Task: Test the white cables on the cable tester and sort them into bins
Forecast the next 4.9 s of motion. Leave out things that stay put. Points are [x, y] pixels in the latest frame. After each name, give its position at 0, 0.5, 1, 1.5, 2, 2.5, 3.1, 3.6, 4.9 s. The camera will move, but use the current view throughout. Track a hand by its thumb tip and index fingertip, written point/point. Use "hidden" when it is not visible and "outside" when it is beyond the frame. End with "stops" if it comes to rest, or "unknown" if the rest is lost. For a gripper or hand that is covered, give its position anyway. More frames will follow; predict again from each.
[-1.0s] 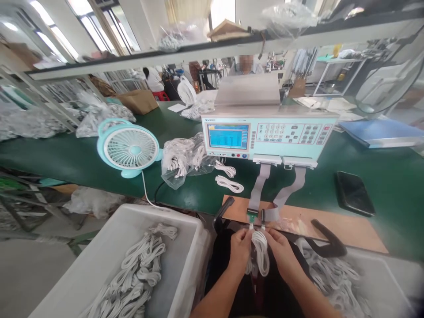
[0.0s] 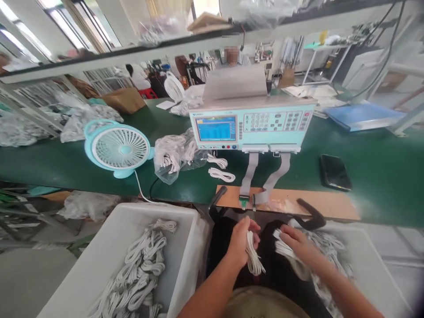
coiled white cable: [254, 255] [258, 252] [253, 256] [260, 246] [255, 230] [255, 230] [256, 231] [254, 229] hidden
left hand: [250, 217]/[254, 227] [248, 217]/[254, 224] [254, 226]/[254, 231] [255, 231]/[256, 226] [249, 224]/[253, 220] [246, 230]/[249, 224] [246, 227]/[249, 224] [245, 215]/[246, 223] [165, 248]/[169, 247]
right hand: [278, 236]/[285, 245] [270, 268]/[263, 264] [262, 266]/[254, 261] [262, 231]/[260, 240] [255, 214]/[254, 222] [255, 214]/[255, 223] [254, 214]/[254, 222] [253, 211]/[254, 219] unknown

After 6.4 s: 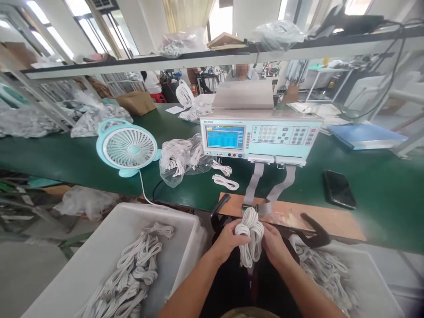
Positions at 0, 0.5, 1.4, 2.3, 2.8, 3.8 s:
coiled white cable: [258, 240] [267, 267] hidden hidden hidden hidden
coiled white cable: [250, 221] [255, 242] [274, 264] [261, 255] [258, 242] [258, 242]
coiled white cable: [244, 245] [248, 273] [249, 265] [244, 274] [238, 260] [236, 257]
left hand: [252, 241]/[252, 224] [255, 264]/[256, 247] [263, 272]/[259, 264] [254, 242]/[254, 244] [251, 233]/[250, 233] [248, 224]/[248, 236]
right hand: [256, 224]/[255, 228] [268, 244]/[270, 257] [284, 252]/[281, 255] [262, 241]/[260, 248] [259, 227]/[258, 235] [257, 223]/[256, 229]

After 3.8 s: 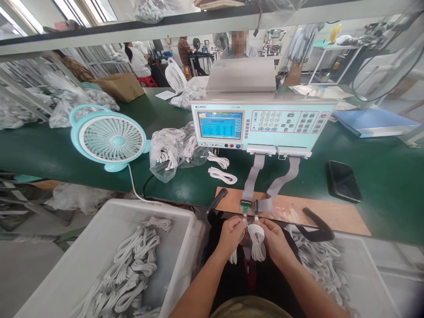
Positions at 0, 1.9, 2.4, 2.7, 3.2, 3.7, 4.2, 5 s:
coiled white cable: [257, 241] hidden [255, 237] [258, 258] hidden hidden hidden hidden
coiled white cable: [233, 256] hidden hidden [245, 270] [279, 281] [273, 259] [267, 266] [259, 239]

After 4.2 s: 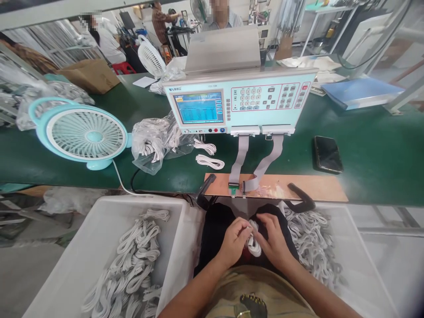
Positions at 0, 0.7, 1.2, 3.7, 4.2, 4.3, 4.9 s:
coiled white cable: [254, 238] [246, 216] [245, 217] hidden hidden hidden [291, 245]
coiled white cable: hidden hidden hidden [104, 266] [159, 259] [170, 257] [245, 247]
coiled white cable: hidden hidden hidden [98, 285] [150, 274] [160, 272] [228, 258]
left hand: [250, 228]/[254, 234] [241, 206]/[242, 207] [234, 203]/[235, 213] [87, 264]/[89, 263] unknown
right hand: [256, 232]/[255, 220] [245, 204]/[244, 207] [243, 199]/[242, 203] unknown

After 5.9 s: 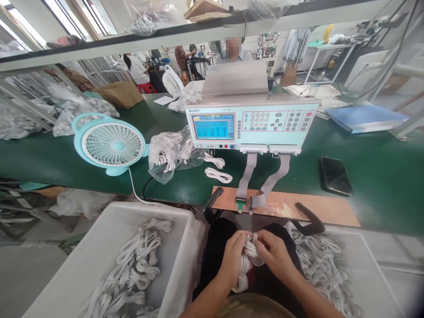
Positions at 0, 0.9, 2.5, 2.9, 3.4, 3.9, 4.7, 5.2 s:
coiled white cable: [252, 251] [252, 234] [247, 229] [249, 230] [247, 230] hidden hidden hidden
coiled white cable: [242, 273] hidden [231, 244] [233, 244] [237, 245] [244, 264] [264, 255] [245, 259]
left hand: [246, 234]/[253, 238] [243, 222]/[243, 227] [240, 215]/[242, 224] [242, 213]/[242, 223] [242, 215]/[244, 222] [243, 225]/[248, 236] [255, 243]/[256, 242] [244, 232]/[244, 233]
right hand: [256, 240]/[257, 248] [251, 216]/[249, 222] [249, 216]/[244, 216] [249, 218]/[246, 218] [249, 217]/[248, 221] [290, 254]/[297, 255] [268, 256]/[258, 243] [252, 255]/[243, 254]

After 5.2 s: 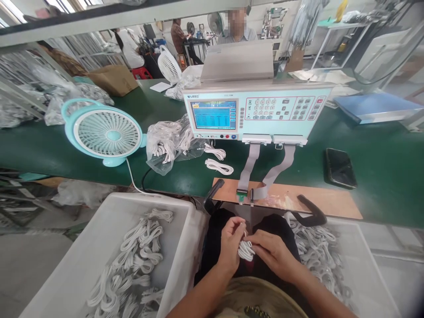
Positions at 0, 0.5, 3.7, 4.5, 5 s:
coiled white cable: [246, 250] [252, 226] hidden [304, 269] hidden
coiled white cable: hidden hidden [133, 264] [243, 261] [280, 249]
left hand: [246, 225]/[245, 225] [247, 215]/[247, 215] [135, 228]/[145, 229] [242, 221]/[246, 233] [264, 247]/[263, 239]
right hand: [254, 246]/[245, 245] [253, 211]/[251, 219] unknown

